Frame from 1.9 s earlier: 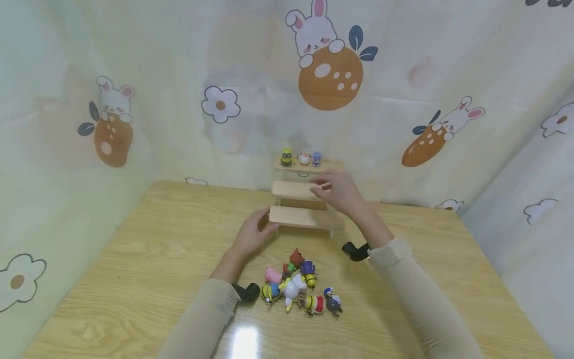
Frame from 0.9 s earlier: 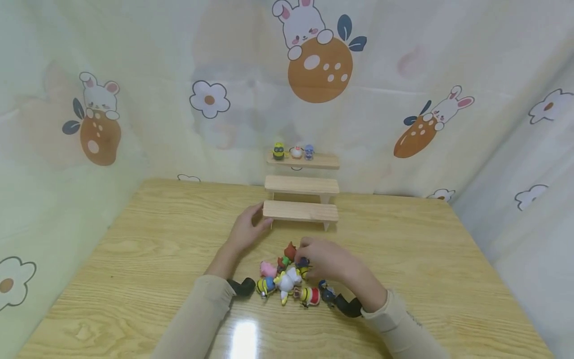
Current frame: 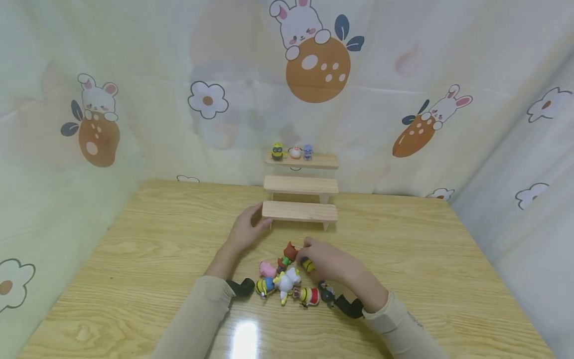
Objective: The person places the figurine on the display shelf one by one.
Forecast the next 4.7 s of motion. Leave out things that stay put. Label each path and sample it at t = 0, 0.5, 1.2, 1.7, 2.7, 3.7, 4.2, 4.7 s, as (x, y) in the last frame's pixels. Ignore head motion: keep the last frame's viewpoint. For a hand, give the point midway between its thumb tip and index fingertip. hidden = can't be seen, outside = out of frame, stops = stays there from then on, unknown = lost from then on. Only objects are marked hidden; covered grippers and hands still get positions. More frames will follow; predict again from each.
yellow minion figurine in dark cape: (308, 264) (309, 256) (311, 251) (311, 247) (313, 243) (327, 177) (328, 153) (323, 152)
right hand: (314, 267) (316, 256) (317, 250) (319, 245) (321, 239) (336, 172) (338, 148) (332, 147)

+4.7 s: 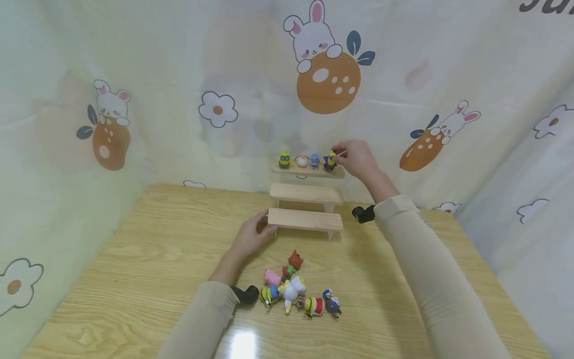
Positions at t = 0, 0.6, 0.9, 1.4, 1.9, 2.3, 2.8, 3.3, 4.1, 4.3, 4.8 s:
dark gray and white Kuromi figurine: (332, 303) (332, 303) (332, 303) (332, 303) (332, 303) (332, 303) (332, 303) (332, 303) (332, 303) (328, 303) (324, 290)
right hand: (340, 157) (337, 157) (337, 158) (338, 159) (339, 159) (341, 157) (343, 176) (322, 232) (330, 291) (329, 295) (327, 285)

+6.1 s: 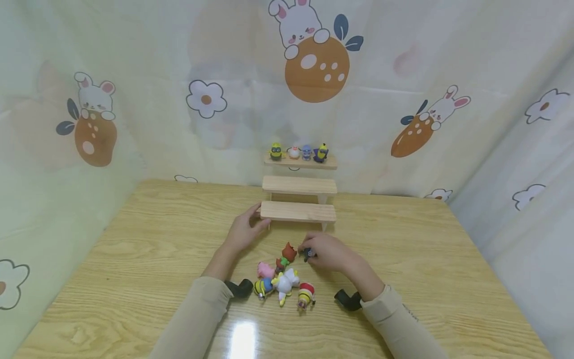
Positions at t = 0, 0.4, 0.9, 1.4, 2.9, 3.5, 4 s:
dark gray and white Kuromi figurine: (309, 253) (309, 247) (314, 244) (314, 247) (309, 246) (306, 237) (287, 196)
right hand: (312, 253) (313, 246) (315, 245) (323, 244) (316, 243) (314, 233) (296, 192)

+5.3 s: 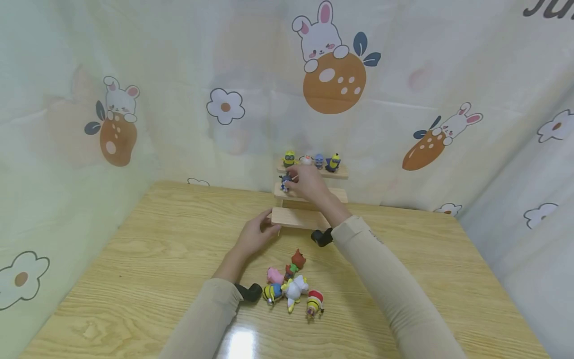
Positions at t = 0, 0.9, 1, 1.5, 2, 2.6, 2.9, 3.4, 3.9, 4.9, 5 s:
right hand: (295, 177) (295, 177) (295, 177) (295, 177) (308, 184) (308, 243) (305, 249) (304, 254) stops

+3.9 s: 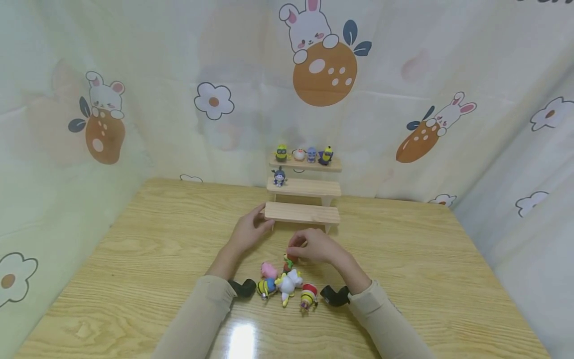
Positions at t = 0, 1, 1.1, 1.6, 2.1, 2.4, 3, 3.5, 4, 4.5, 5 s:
fox figurine in green shirt: (291, 256) (294, 253) (294, 254) (294, 253) (289, 247) (288, 243) (287, 243) (288, 239) (288, 241) (287, 240) (298, 214)
right hand: (298, 249) (301, 249) (301, 249) (300, 243) (297, 239) (298, 237) (293, 239) (294, 238) (294, 239) (295, 238) (306, 212)

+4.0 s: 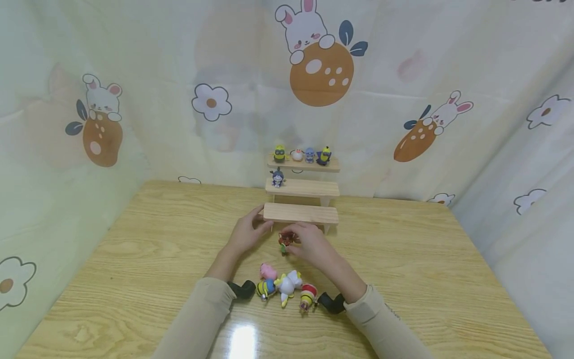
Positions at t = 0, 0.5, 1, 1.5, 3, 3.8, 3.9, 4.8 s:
fox figurine in green shirt: (287, 241) (286, 240) (297, 215) (302, 184) (295, 173) stops
right hand: (293, 239) (294, 238) (305, 213) (309, 180) (303, 168) stops

